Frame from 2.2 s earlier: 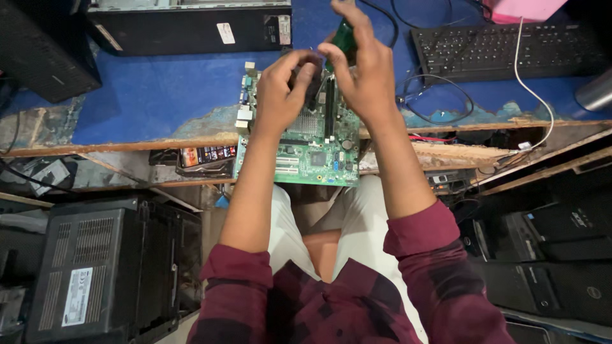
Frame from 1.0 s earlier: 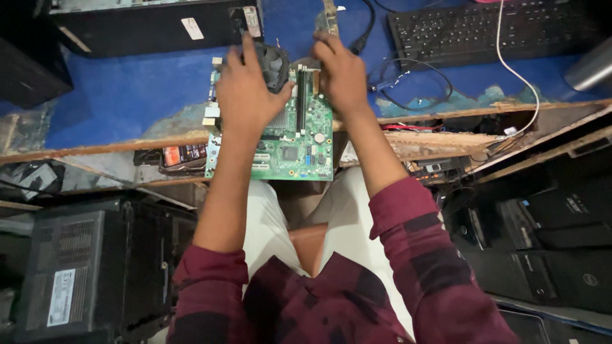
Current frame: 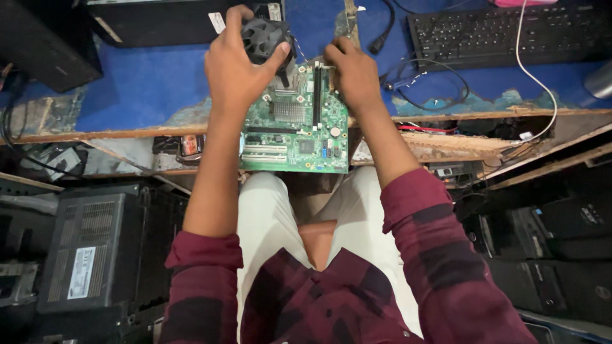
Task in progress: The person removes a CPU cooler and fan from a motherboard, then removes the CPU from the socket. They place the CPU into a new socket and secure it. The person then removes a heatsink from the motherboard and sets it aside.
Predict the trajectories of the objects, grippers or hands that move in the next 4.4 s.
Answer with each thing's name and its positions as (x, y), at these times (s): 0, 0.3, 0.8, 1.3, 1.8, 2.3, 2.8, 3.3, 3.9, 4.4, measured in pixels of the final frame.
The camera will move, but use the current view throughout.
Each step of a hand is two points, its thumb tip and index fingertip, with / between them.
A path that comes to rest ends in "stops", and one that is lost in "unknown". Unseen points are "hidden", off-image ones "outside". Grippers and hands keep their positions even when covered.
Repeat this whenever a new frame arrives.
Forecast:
black CPU cooler with fan: (265, 42) (264, 49) (242, 57) (242, 58) (245, 55) stops
green-handled screwdriver: hidden (348, 31) (342, 20) (308, 46) stops
left hand: (287, 46)/(251, 14) (276, 56)/(253, 23) (239, 62)/(234, 44) (243, 64)/(239, 49) (246, 64)/(242, 48) (247, 64)/(243, 48) (248, 63)/(243, 47) (250, 64)/(244, 48) stops
right hand: (336, 65)/(328, 56) (336, 63)/(330, 54) (347, 57)/(344, 56) (319, 56)/(320, 50) (300, 63)/(306, 63) (305, 61)/(311, 57) (307, 65)/(307, 59) (302, 67)/(306, 59) (304, 58)/(309, 58) (299, 54)/(293, 46)

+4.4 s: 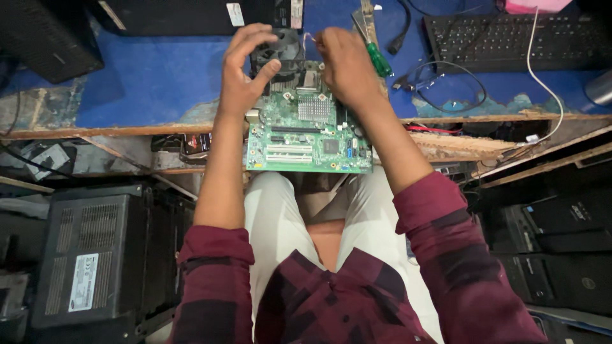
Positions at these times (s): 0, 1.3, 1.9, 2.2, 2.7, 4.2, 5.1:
black CPU cooler with fan: (280, 55) (201, 55) (194, 67) (174, 78) stops
green-handled screwdriver: (374, 52) (390, 56) (387, 68) (382, 61) (376, 57) (373, 59) (367, 53)
green motherboard: (309, 117) (309, 117) (309, 117) (309, 117) (308, 121) (299, 109) (313, 103)
left hand: (283, 63)/(274, 41) (203, 52)/(194, 58) (202, 82)/(190, 70) (234, 141)/(215, 115) (285, 179)/(247, 117) (298, 140)/(273, 133) (267, 138)/(255, 130)
right hand: (327, 52)/(323, 44) (366, 58)/(375, 51) (367, 60)/(377, 57) (385, 47)/(383, 52) (376, 50)/(382, 62) (385, 50)/(382, 71) (370, 57)/(379, 67)

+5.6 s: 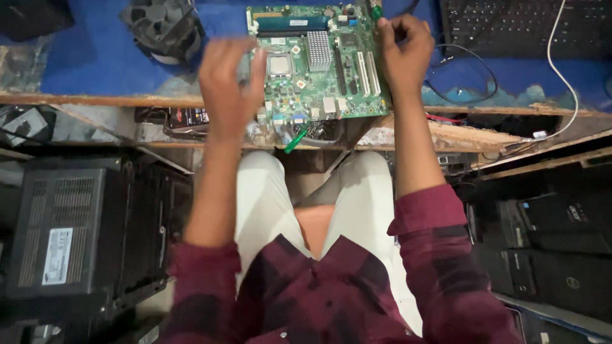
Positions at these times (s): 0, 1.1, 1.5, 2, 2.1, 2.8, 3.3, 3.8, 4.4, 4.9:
green motherboard: (318, 63) (329, 81) (327, 77) (327, 73) (327, 73) (328, 78) stops
left hand: (259, 52)/(253, 47) (304, 17)/(303, 5) (303, 31)/(297, 11) (301, 24)/(296, 9) (302, 24)/(296, 10) (298, 27)/(298, 13) (300, 27)/(299, 15) (301, 27)/(299, 14) stops
right hand: (382, 21)/(389, 35) (313, 54)/(313, 49) (318, 73)/(310, 66) (310, 70)/(319, 63) (309, 70)/(319, 63) (313, 73)/(316, 64) (314, 73)/(319, 66) (316, 77)/(319, 67) (323, 67)/(310, 59) (321, 66)/(319, 61)

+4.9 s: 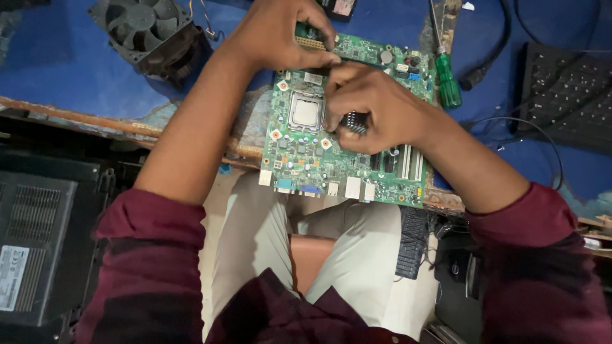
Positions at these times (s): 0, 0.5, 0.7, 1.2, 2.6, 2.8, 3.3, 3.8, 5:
right hand: (341, 133)/(339, 129) (344, 131)/(345, 127) (346, 131)/(344, 125) (346, 129)/(348, 120) (357, 82)/(347, 80) (346, 106)/(333, 98) (344, 116)/(324, 106) (346, 117)/(330, 110) (339, 154)/(327, 153)

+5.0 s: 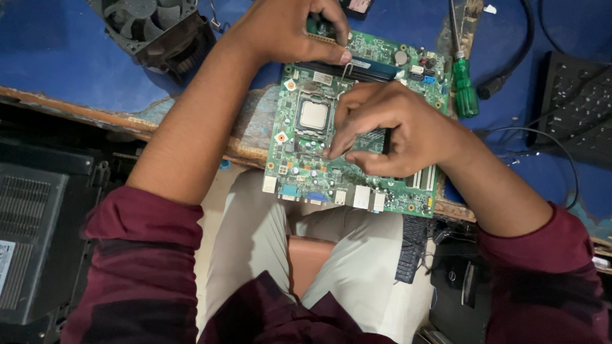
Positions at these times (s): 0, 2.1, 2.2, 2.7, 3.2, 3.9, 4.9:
right hand: (352, 157)/(340, 155) (339, 165)/(330, 152) (341, 163)/(331, 153) (341, 119)/(332, 107) (349, 125)/(325, 103) (345, 126)/(324, 104) (325, 132)/(328, 108)

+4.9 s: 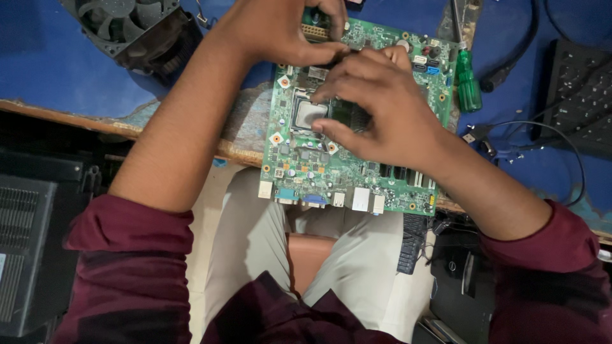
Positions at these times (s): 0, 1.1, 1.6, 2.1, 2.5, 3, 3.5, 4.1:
square CPU chip: (311, 115) (361, 73) (397, 83) (382, 73) (372, 69) (370, 73) (371, 74) (379, 85)
right hand: (318, 131)/(321, 105) (376, 66)/(378, 59) (411, 74)/(396, 61) (391, 67)/(384, 52) (383, 82)/(384, 44) (379, 90)/(380, 45) (379, 90)/(378, 46) (386, 76)/(390, 52)

